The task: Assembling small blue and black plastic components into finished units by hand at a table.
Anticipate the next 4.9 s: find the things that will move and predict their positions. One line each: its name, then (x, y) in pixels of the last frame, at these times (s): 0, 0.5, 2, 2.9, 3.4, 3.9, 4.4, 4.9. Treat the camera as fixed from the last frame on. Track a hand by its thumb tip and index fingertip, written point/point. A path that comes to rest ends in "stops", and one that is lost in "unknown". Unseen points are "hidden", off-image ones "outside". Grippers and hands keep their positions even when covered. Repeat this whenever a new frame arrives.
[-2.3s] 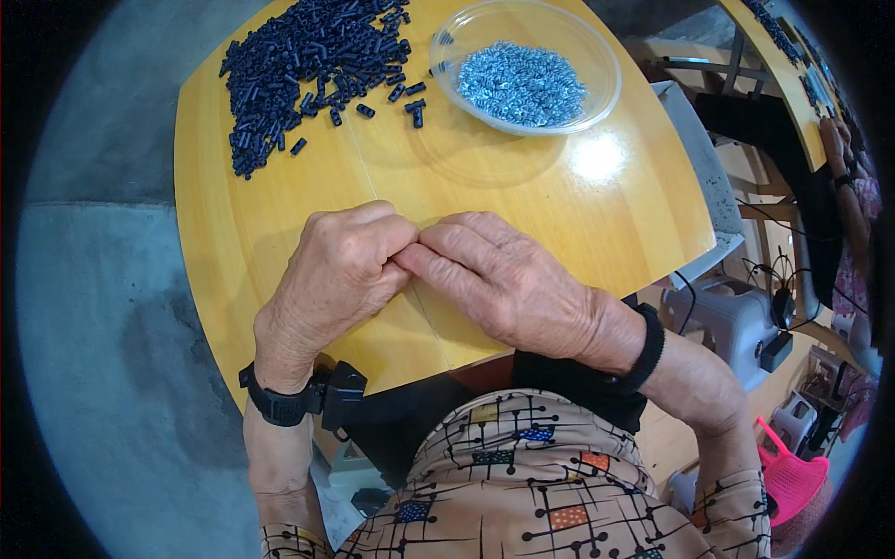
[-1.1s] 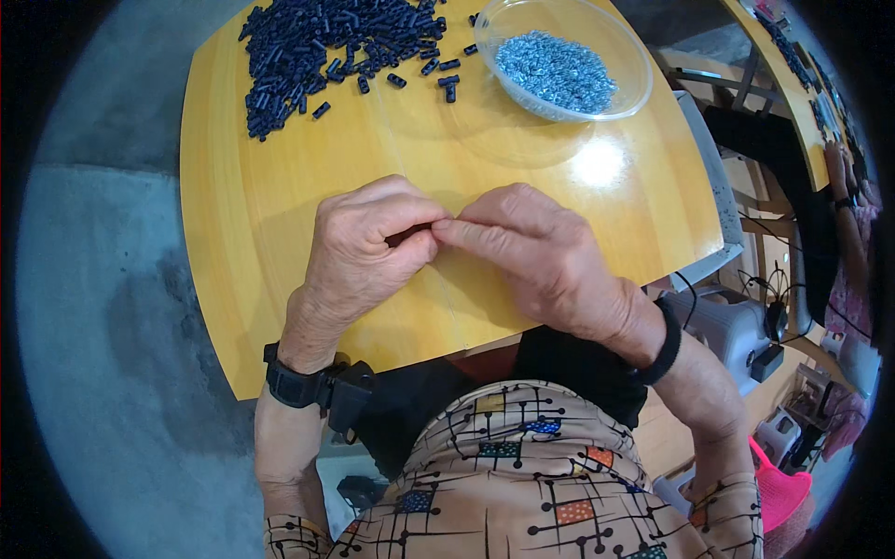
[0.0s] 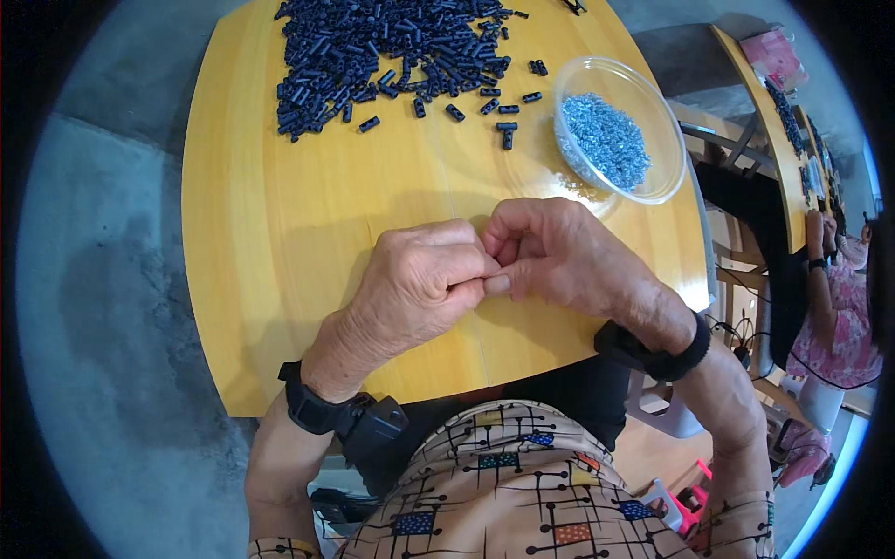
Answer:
left hand: (482, 282)/(485, 273) (480, 279)/(485, 276) (490, 288)/(495, 288) (313, 126)/(310, 110) (348, 144)/(336, 117) (356, 129)/(348, 112) (385, 187)/(375, 180) (457, 268)/(458, 224)
right hand: (490, 287)/(488, 262) (496, 285)/(498, 260) (601, 310)/(608, 260) (733, 271)/(737, 252) (542, 339)/(527, 300) (506, 280)/(491, 225) (515, 290)/(500, 246) (540, 301)/(535, 257)

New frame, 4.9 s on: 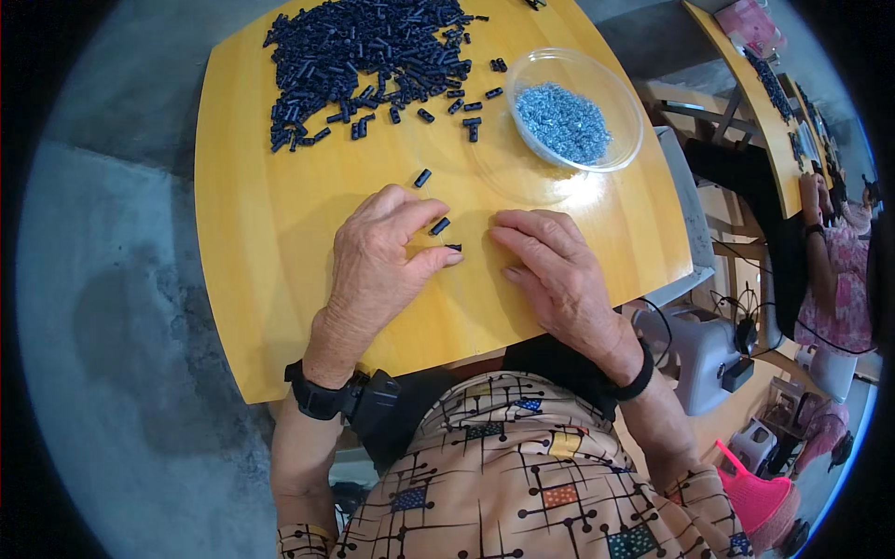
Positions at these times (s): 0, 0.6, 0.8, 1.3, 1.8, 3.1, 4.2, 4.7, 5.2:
black plastic cylindrical component: (439, 226) (449, 233) (450, 215) (452, 200) (443, 205) hidden hidden (447, 198) (489, 212)
black plastic cylindrical component: (453, 249) (467, 202) (467, 202) (467, 202) (467, 202) (467, 202) (467, 202) (467, 202) hidden
black plastic cylindrical component: (422, 177) (422, 177) (457, 182) (371, 137) stops
small silvery-blue metal spring: hidden hidden hidden hidden hidden hidden hidden (567, 155) (512, 203)
left hand: (441, 252)/(437, 212) (458, 242)/(455, 224) (464, 223)/(459, 198) (459, 205)/(454, 187) (455, 211)/(451, 196) (463, 187)/(467, 184) (453, 183)/(457, 184) (429, 183)/(446, 179) (477, 207)/(487, 192)
right hand: (519, 276)/(507, 235) (534, 268)/(528, 239) (539, 261)/(532, 231) (575, 246)/(572, 215) (584, 131)/(577, 121) (589, 101)/(581, 90) (560, 116)/(554, 114) (583, 142)/(558, 140) (528, 180)/(497, 175)

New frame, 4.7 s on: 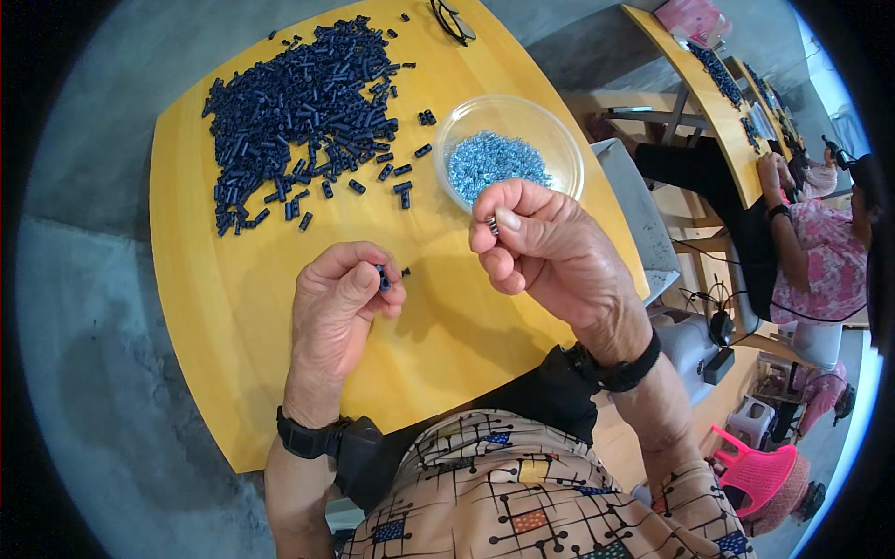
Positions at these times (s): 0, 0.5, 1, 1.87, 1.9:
black plastic cylindrical component: (382, 278) (423, 290) (417, 288) (409, 285) (406, 286)
small silvery-blue metal spring: (492, 224) (443, 280) (430, 287) (442, 284) (442, 284)
left hand: (362, 268)/(380, 257) (410, 288)/(419, 269) (422, 293)/(419, 276) (412, 293)/(413, 268) (404, 289)/(409, 265)
right hand: (507, 207)/(482, 208) (455, 256)/(426, 252) (441, 262)/(419, 259) (454, 282)/(445, 286) (454, 282)/(445, 286)

